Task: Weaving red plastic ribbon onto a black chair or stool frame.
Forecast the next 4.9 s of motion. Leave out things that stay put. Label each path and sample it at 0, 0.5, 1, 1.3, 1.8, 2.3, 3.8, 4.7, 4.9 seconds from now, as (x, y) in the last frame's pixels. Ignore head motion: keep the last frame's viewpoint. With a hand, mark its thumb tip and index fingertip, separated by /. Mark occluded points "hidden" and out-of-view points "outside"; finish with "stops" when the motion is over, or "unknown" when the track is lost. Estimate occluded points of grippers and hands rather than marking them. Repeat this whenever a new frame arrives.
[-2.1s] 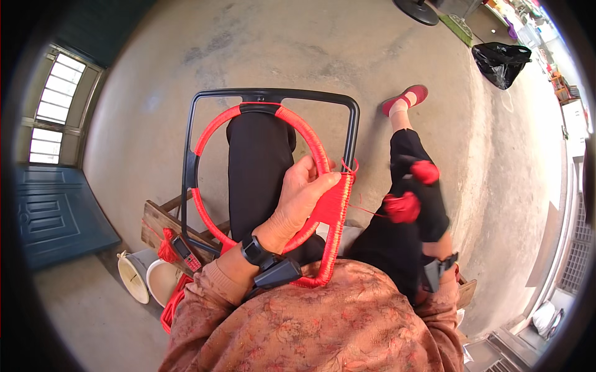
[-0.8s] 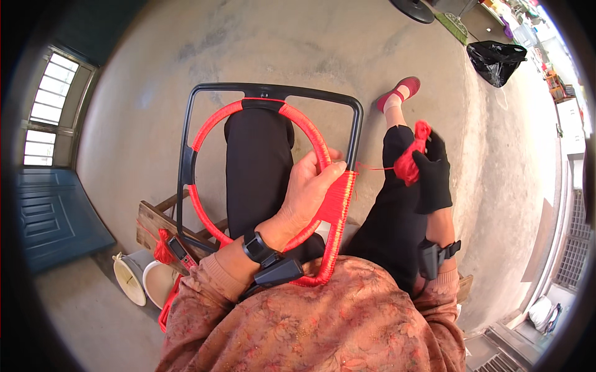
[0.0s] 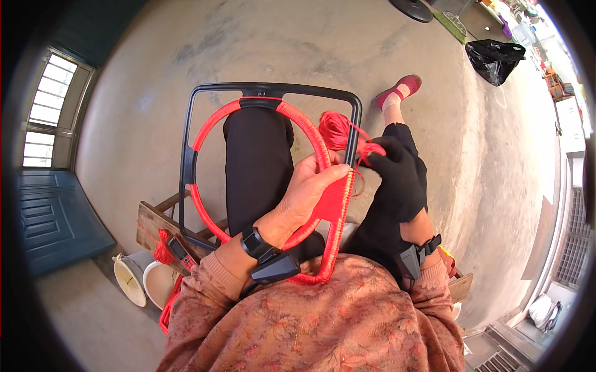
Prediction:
bundle of red plastic ribbon: (345, 137) (466, 202) (373, 184) (393, 194) (418, 182) (339, 141) (367, 192) (422, 169) (394, 126)
left hand: (344, 166)/(348, 160) (343, 164)/(343, 168) (343, 165)/(341, 160) (344, 167)/(343, 163) (341, 161)/(342, 160) (341, 159)/(331, 144) (345, 165)/(336, 150) (343, 161)/(344, 161) (341, 162)/(333, 146)
right hand: (370, 156)/(368, 146) (467, 200)/(471, 189) (377, 168)/(369, 162) (375, 191)/(369, 188) (431, 168)/(425, 157) (373, 175)/(373, 151) (391, 223)/(379, 207) (442, 139)/(424, 139) (397, 130)/(406, 108)

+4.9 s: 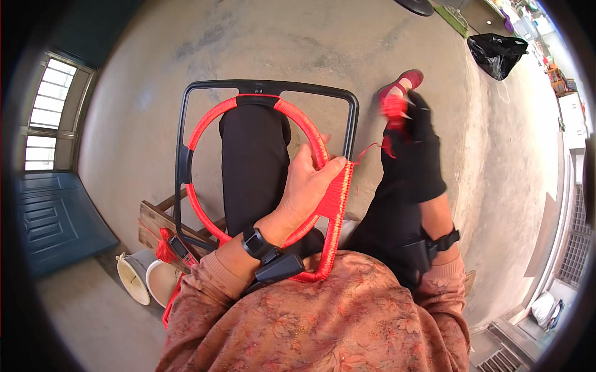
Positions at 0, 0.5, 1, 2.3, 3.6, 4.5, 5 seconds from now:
bundle of red plastic ribbon: (394, 121) (338, 112) (443, 172) (482, 199) (433, 179) (388, 181) (412, 169)
left hand: (339, 158)/(331, 143) (343, 157)/(346, 142) (342, 158)/(342, 158) (339, 152)/(343, 156) (340, 152)/(343, 152) (341, 158)/(343, 153) (343, 154)/(344, 157)
right hand: (397, 125)/(406, 102) (379, 133)/(385, 117) (455, 162)/(449, 150) (501, 193)/(492, 185) (439, 168)/(438, 162) (397, 152)/(384, 155) (427, 133)/(406, 136)

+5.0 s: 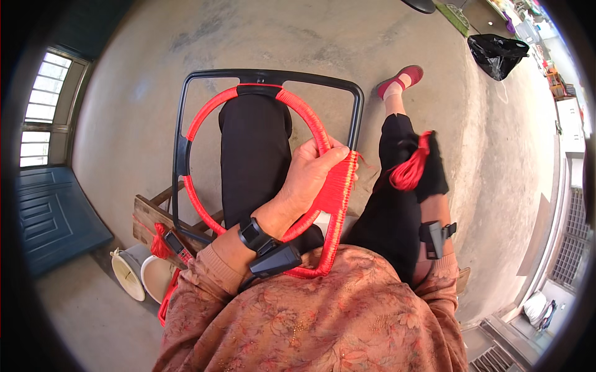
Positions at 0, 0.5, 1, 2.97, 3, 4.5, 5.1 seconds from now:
black metal frame with red-wrapped ring: (264, 168) (263, 167) (266, 168) (263, 167) (264, 167) (385, 158) (440, 167)
bundle of red plastic ribbon: (413, 165) (357, 97) (343, 117) (369, 168) (369, 168) (412, 235) hidden
left hand: (347, 149)/(347, 152) (336, 142)/(327, 122) (347, 152)/(349, 146) (344, 153)/(345, 158) (344, 153)/(346, 159) (461, 217)/(446, 206) (471, 256)/(469, 217)
right hand: (428, 130)/(407, 132) (349, 123)/(337, 107) (371, 138)/(371, 126) (367, 175)/(364, 165) (362, 168)/(360, 163) (422, 202)/(405, 193) (429, 191)/(412, 183)

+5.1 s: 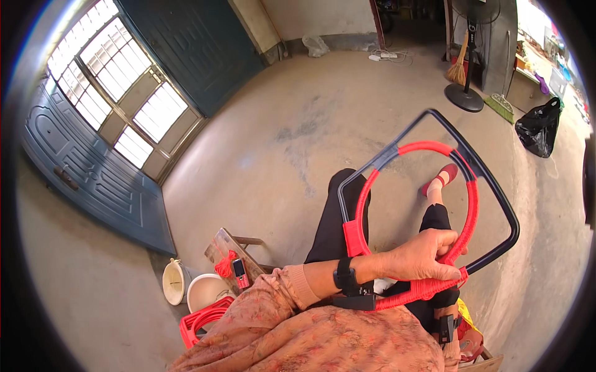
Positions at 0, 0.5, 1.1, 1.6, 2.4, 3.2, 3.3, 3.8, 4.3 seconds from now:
black metal frame with red-wrapped ring: (424, 212) (454, 213) (385, 216) (398, 230) stops
bundle of red plastic ribbon: hidden hidden (445, 286) (439, 290) (428, 252) (477, 208) (436, 221) (399, 216) (459, 222)
left hand: (457, 281)/(462, 256) (428, 302)/(465, 239) (389, 255)/(389, 224) (402, 251)/(401, 230) (384, 234)/(393, 215) (395, 220)/(396, 190) (393, 222)/(397, 210) (398, 220)/(402, 222) (368, 196)/(370, 201)
right hand: (443, 253)/(430, 248) (462, 267)/(450, 261) (457, 270)/(448, 264) (449, 275)/(441, 267) (431, 256)/(434, 239) (472, 193)/(471, 185) (433, 213)/(440, 201) (407, 231)/(411, 215) (469, 221)/(466, 210)

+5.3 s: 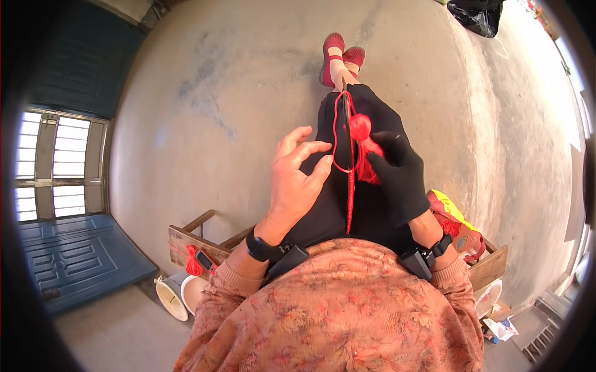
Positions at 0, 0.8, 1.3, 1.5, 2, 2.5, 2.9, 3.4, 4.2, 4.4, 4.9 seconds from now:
bundle of red plastic ribbon: (365, 147) (282, 136) (238, 271) (222, 240) (331, 179) (269, 130) (351, 140) (458, 218) (476, 148) (476, 154) (339, 141)
left hand: (328, 158)/(325, 147) (250, 138)/(260, 126) (172, 234)/(235, 221) (193, 232)/(234, 209) (346, 180)/(338, 166) (270, 144)/(262, 127) (340, 154)/(339, 136) (337, 170)/(364, 183) (295, 206)/(301, 220) (289, 182)/(308, 173) (330, 149)/(337, 141)
right hand: (374, 154)/(375, 139) (374, 160)/(380, 123) (329, 187)/(317, 152) (350, 233)/(345, 221) (388, 252)/(380, 251) (410, 151)/(404, 145) (351, 149)/(352, 125) (485, 215)/(448, 197) (497, 140)/(482, 129) (495, 135)/(477, 125) (355, 158)/(349, 124)

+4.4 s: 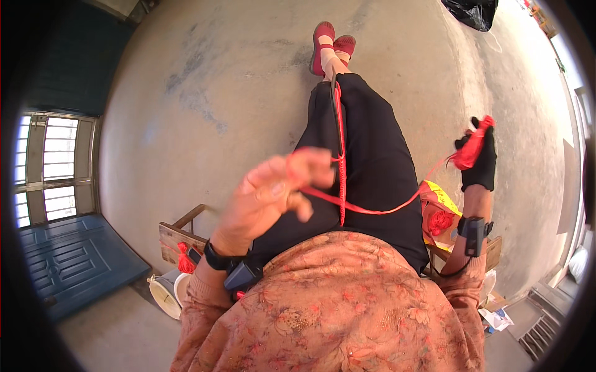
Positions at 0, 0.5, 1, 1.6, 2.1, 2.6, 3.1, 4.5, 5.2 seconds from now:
bundle of red plastic ribbon: (472, 145) (333, 131) (153, 257) (295, 149) (294, 146) (315, 165) (273, 126) (338, 169) (339, 172)
left hand: (283, 174)/(303, 164) (324, 139)/(331, 131) (87, 254)/(110, 244) (313, 131)/(317, 122) (315, 139)/(311, 138) (337, 165)/(334, 147) (276, 121)/(276, 101) (277, 192)/(287, 186) (240, 198)/(248, 195)
right hand: (491, 127)/(473, 116) (350, 148)/(344, 113) (326, 162)/(316, 136) (379, 233)/(374, 224) (395, 257)/(384, 250) (415, 277)/(404, 275) (463, 144)/(458, 124) (329, 184)/(343, 161) (331, 182)/(343, 162)

